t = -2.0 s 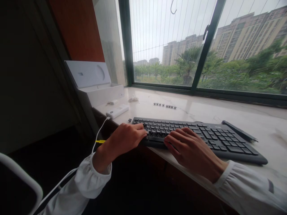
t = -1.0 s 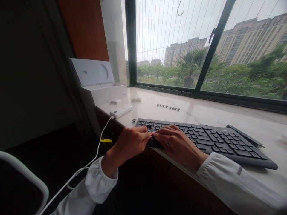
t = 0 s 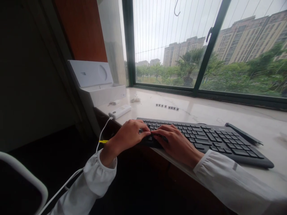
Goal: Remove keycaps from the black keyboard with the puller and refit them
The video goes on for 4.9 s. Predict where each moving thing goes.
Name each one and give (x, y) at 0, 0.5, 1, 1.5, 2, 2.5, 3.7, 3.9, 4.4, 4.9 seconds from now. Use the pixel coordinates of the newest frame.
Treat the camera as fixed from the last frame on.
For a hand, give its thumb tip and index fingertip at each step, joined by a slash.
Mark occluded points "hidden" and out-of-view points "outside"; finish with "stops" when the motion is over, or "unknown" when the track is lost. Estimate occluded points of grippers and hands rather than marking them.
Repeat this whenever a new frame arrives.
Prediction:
small black keycap: (151, 134) (152, 134) (152, 132) (151, 133) (151, 133) (150, 133) (154, 133) (155, 131) (157, 126) (154, 132)
left hand: (150, 133)/(151, 134) (149, 134)/(152, 134) (148, 133)/(150, 131) (148, 135)/(152, 134) (143, 136)/(152, 134) (144, 137)/(152, 136) (154, 139)/(156, 127) (154, 137)/(157, 123) (157, 131)/(157, 124) (150, 134)/(153, 130)
right hand: (156, 137)/(150, 134) (158, 136)/(152, 133) (158, 135)/(152, 133) (158, 136)/(151, 135) (159, 136)/(150, 134) (159, 137)/(150, 134) (156, 132)/(158, 136) (157, 133)/(158, 135) (159, 125)/(159, 130) (158, 130)/(159, 134)

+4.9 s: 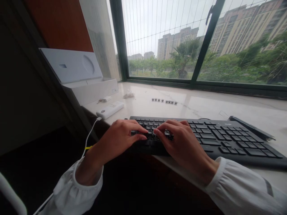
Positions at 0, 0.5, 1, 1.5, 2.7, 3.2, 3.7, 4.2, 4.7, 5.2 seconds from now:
left hand: (146, 137)/(150, 132) (147, 136)/(150, 133) (147, 136)/(149, 133) (148, 136)/(150, 134) (146, 135)/(150, 138) (146, 142)/(150, 138) (144, 139)/(147, 141) (145, 141)/(148, 139) (142, 139)/(147, 133) (128, 142)/(133, 135)
right hand: (156, 131)/(157, 136) (155, 134)/(155, 139) (155, 134)/(155, 139) (155, 134)/(155, 140) (155, 137)/(151, 142) (153, 142)/(153, 148) (153, 141)/(153, 148) (152, 142)/(155, 151) (153, 140)/(153, 148) (154, 140)/(144, 133)

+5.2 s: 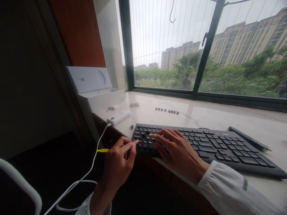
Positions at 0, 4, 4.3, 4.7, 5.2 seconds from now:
small black keycap: (178, 113) (179, 112) (179, 112) (190, 126) (194, 141)
right hand: (158, 145)/(149, 138) (177, 112)/(180, 109) (178, 113)/(180, 112) (188, 130)/(190, 126) (193, 151)/(194, 142)

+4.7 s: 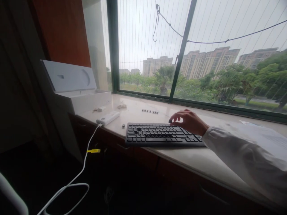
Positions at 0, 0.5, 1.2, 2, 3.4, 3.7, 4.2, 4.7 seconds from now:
small black keycap: (170, 121) (175, 131) (177, 126) (178, 124) (172, 129) (172, 130) (171, 131) (170, 132)
right hand: (170, 124)/(171, 121) (174, 136)/(174, 131) (178, 128)/(177, 128) (181, 123)/(176, 126) (174, 128)/(170, 129) (175, 131)/(168, 129) (173, 130)/(169, 131) (173, 133)/(169, 132)

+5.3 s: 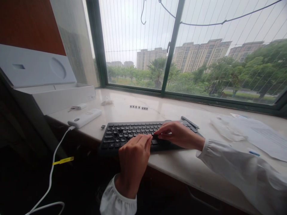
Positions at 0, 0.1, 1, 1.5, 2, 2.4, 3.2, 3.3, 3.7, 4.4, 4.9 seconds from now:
left hand: (150, 138)/(151, 137) (150, 139)/(151, 137) (150, 138)/(151, 137) (150, 138)/(152, 137) (151, 139)/(151, 137) (152, 141)/(156, 138) (154, 143)/(157, 142) (154, 143)/(157, 143) (154, 141)/(157, 143) (155, 140)/(155, 144) (154, 144)/(154, 147)
right hand: (158, 137)/(155, 136) (158, 136)/(155, 136) (159, 137)/(156, 138) (161, 136)/(157, 139) (163, 136)/(162, 143) (162, 138)/(163, 146) (162, 139)/(164, 145) (162, 139)/(164, 146) (163, 142)/(161, 146) (163, 142)/(160, 145) (159, 137)/(158, 139)

